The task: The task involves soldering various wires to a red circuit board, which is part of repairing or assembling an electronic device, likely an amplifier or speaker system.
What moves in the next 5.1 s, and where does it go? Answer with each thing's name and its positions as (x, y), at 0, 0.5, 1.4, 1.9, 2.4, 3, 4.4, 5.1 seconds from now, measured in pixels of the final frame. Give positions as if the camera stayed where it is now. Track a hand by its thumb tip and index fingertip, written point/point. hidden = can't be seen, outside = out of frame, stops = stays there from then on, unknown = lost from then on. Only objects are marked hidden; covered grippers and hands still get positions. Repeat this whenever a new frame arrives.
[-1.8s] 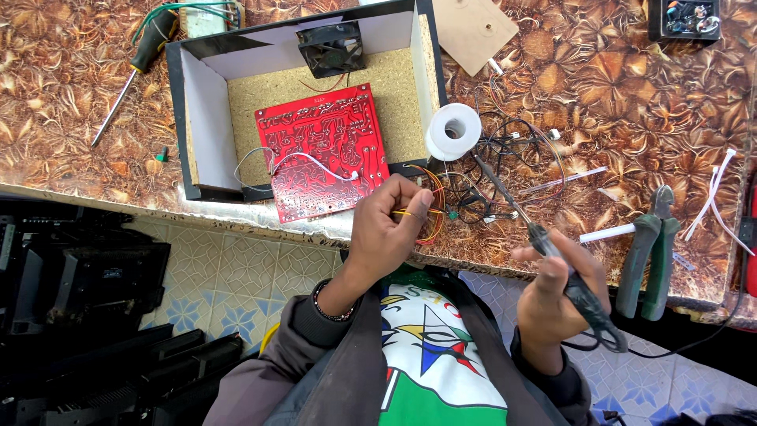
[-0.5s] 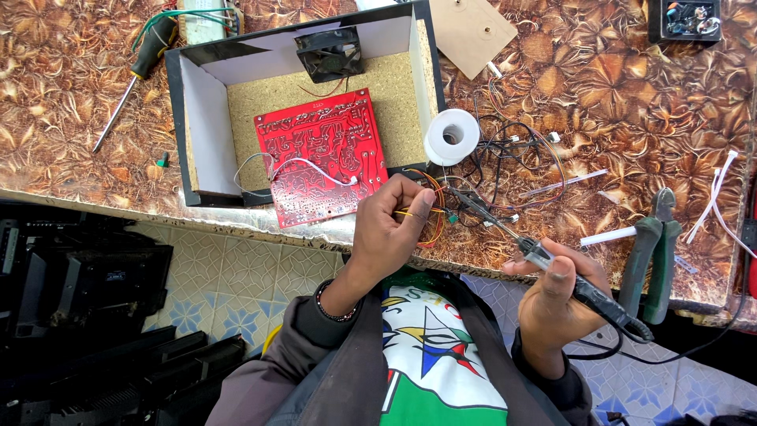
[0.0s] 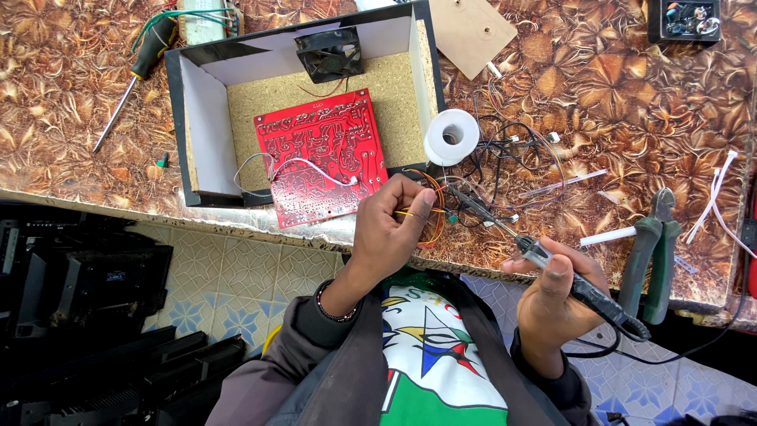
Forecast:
soldering iron: (537, 253) (540, 253) (543, 252) (547, 255) (506, 232) (537, 223) (538, 258) (525, 258)
bundle of red, yellow and black wires: (428, 212) (429, 212) (429, 211) (431, 214) (445, 238) (445, 216) (432, 202) (428, 199)
left hand: (430, 194)/(423, 207) (431, 194)/(425, 207) (431, 195)/(423, 207) (432, 198)/(427, 211) (463, 225)/(463, 224) (447, 227)/(448, 227) (429, 199)/(425, 209) (431, 196)/(424, 208)
right hand: (562, 261)/(549, 247) (566, 262)/(556, 247) (570, 262)/(558, 247) (573, 266)/(561, 249) (451, 255)/(477, 250) (503, 246)/(508, 226) (558, 267)/(549, 245) (538, 269)/(532, 246)

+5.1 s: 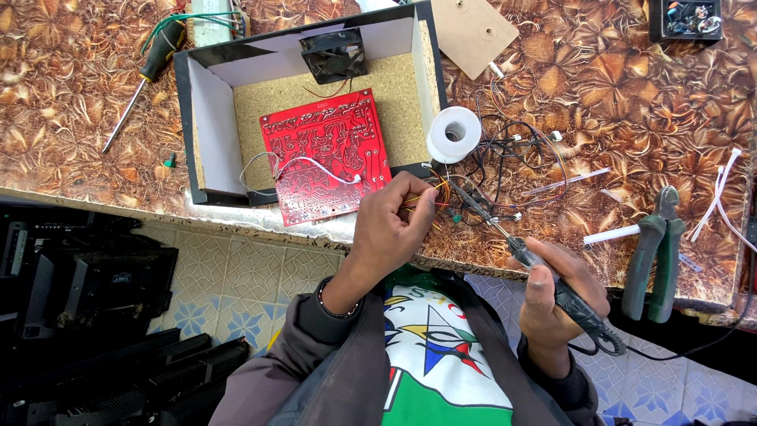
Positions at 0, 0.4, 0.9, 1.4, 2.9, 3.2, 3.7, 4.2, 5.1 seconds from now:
soldering iron: (526, 254) (527, 254) (528, 254) (528, 254) (519, 266) (553, 274) (608, 277) (589, 272) (492, 270)
bundle of red, yellow and black wires: (431, 196) (431, 196) (432, 196) (432, 196) (419, 273) (409, 264) (477, 318) (459, 296) (436, 293)
left hand: (433, 194)/(427, 205) (433, 192)/(428, 202) (432, 192)/(426, 204) (435, 194)/(429, 203) (323, 223)/(324, 242) (239, 218)/(262, 233) (304, 260)/(334, 235) (414, 301)/(427, 311) (416, 291)/(432, 282)
right hand: (540, 265)/(534, 243) (540, 264)/(534, 242) (540, 266)/(535, 241) (541, 264)/(535, 241) (477, 294)/(487, 280) (499, 292)/(515, 285) (539, 320)/(565, 306) (513, 299)/(537, 293) (448, 312)/(460, 290)

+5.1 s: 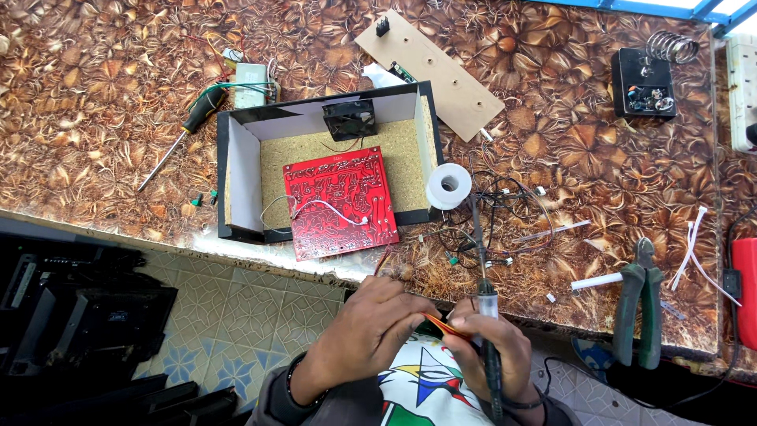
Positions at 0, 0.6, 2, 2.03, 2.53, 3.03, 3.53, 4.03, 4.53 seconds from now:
soldering iron: (487, 303) (479, 309) (496, 277) (497, 278) (510, 279) (501, 280) (670, 213) (728, 74) hidden
bundle of red, yellow and black wires: (438, 323) (421, 311) (422, 307) (423, 307) (428, 305) (415, 298) (386, 289) (371, 306) (308, 332)
left hand: (420, 318)/(434, 312) (405, 302)/(431, 355) (414, 317)/(435, 320) (414, 317)/(435, 319) (416, 315)/(439, 301) (407, 304)/(425, 305) (376, 301)/(382, 309) (340, 311)/(361, 322) (289, 320)/(316, 317)
right hand: (448, 342)/(459, 321) (437, 330)/(445, 327) (444, 316)/(477, 306) (445, 316)/(478, 307) (455, 309)/(490, 311) (454, 309)/(481, 310) (686, 233)/(676, 189) (740, 91)/(711, 92) unknown

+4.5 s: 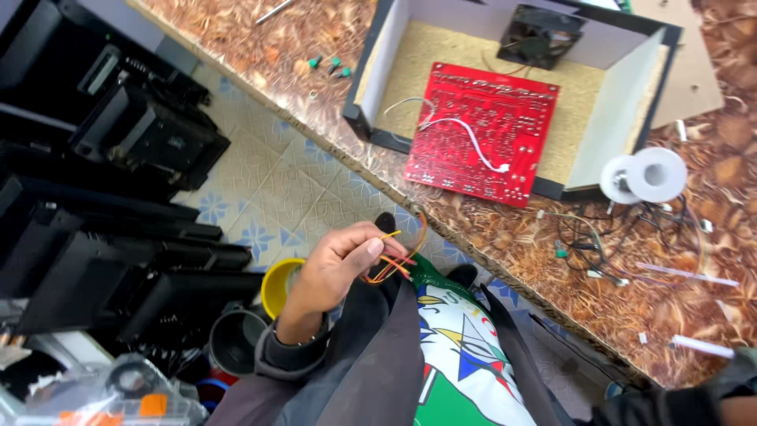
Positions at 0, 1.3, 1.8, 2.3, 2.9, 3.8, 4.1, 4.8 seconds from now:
soldering iron: hidden (508, 203) (484, 218) (430, 205) (462, 205) (454, 201) (456, 196) (453, 188)
bundle of red, yellow and black wires: (393, 260) (405, 213) (382, 209) (377, 202) (391, 183) (392, 190) stops
left hand: (381, 240)/(405, 249) (400, 210)/(406, 203) (376, 198)/(384, 204) (383, 206)/(389, 199) (379, 178)/(389, 181) (381, 180)/(392, 178) (387, 179)/(399, 175) (387, 178)/(400, 174)

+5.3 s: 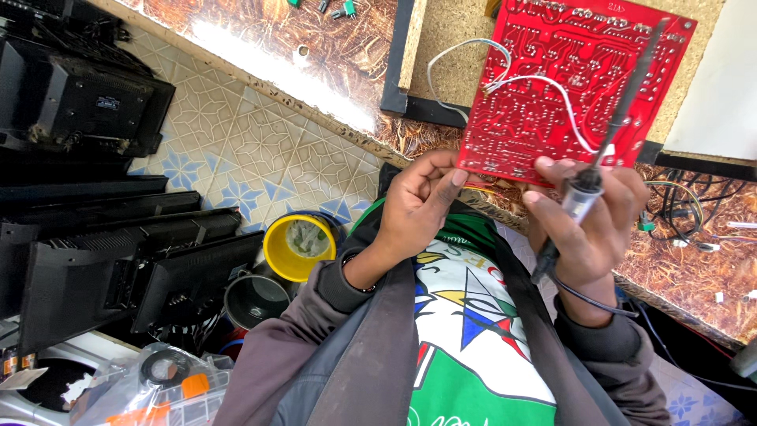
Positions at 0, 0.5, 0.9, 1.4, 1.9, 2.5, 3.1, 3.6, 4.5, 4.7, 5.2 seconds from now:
soldering iron: (581, 195) (748, 118) (707, 160) (706, 159) (702, 161) (699, 167) (557, 216) (586, 254) outside stops
bundle of red, yellow and black wires: (475, 188) (532, 160) (566, 94) (571, 97) (571, 99) (572, 103) (464, 194) (454, 208) (443, 208) stops
red circuit board: (575, 95) (615, 46) (658, 27) (647, 29) (638, 29) (615, 30) (552, 114) (546, 118) (537, 125) stops
left hand: (460, 175)/(469, 164) (521, 147)/(519, 139) (558, 68)/(556, 51) (560, 71)/(555, 57) (554, 73)/(549, 64) (557, 77)/(553, 65) (451, 180)/(455, 166) (443, 186)/(444, 173) (434, 185)/(430, 181) stops
right hand: (534, 193)/(530, 200) (658, 118)/(655, 126) (692, 58)/(674, 65) (689, 59)/(664, 68) (682, 69)/(665, 70) (678, 76)/(663, 83) (505, 208)/(505, 218) (541, 286)/(552, 259) outside stops

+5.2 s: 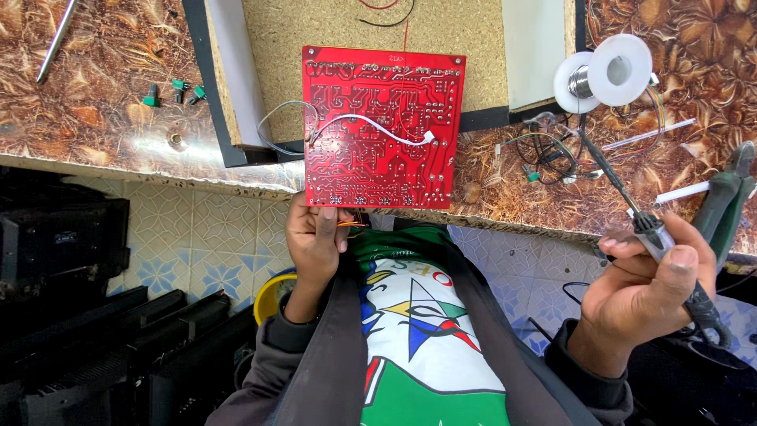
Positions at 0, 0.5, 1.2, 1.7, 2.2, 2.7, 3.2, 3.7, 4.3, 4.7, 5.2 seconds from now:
soldering iron: (654, 237) (657, 243) (453, 254) (444, 248) (445, 247) (446, 249) (447, 257) (464, 251) (497, 237) (437, 218) (409, 197)
bundle of red, yellow and black wires: (348, 224) (347, 224) (348, 219) (342, 220) (345, 221) (345, 220) (340, 221) (345, 221) (348, 222) (330, 230) (321, 225)
left hand: (330, 208)/(329, 204) (328, 208)/(328, 203) (328, 209)/(332, 194) (326, 207)/(332, 193) (330, 208)/(334, 194) (331, 208)/(335, 193) (327, 209)/(332, 192) (328, 209)/(334, 193) (331, 209)/(336, 194) (299, 217)/(334, 204) (300, 224)/(339, 208)
right hand: (679, 258)/(670, 220) (685, 261)/(669, 226) (461, 255)/(471, 246) (448, 254)/(463, 243) (448, 254)/(465, 239) (449, 254)/(466, 241) (463, 260)/(463, 248) (480, 254)/(487, 241) (510, 262)/(516, 234) (406, 240)/(407, 231) (381, 203)/(378, 211)

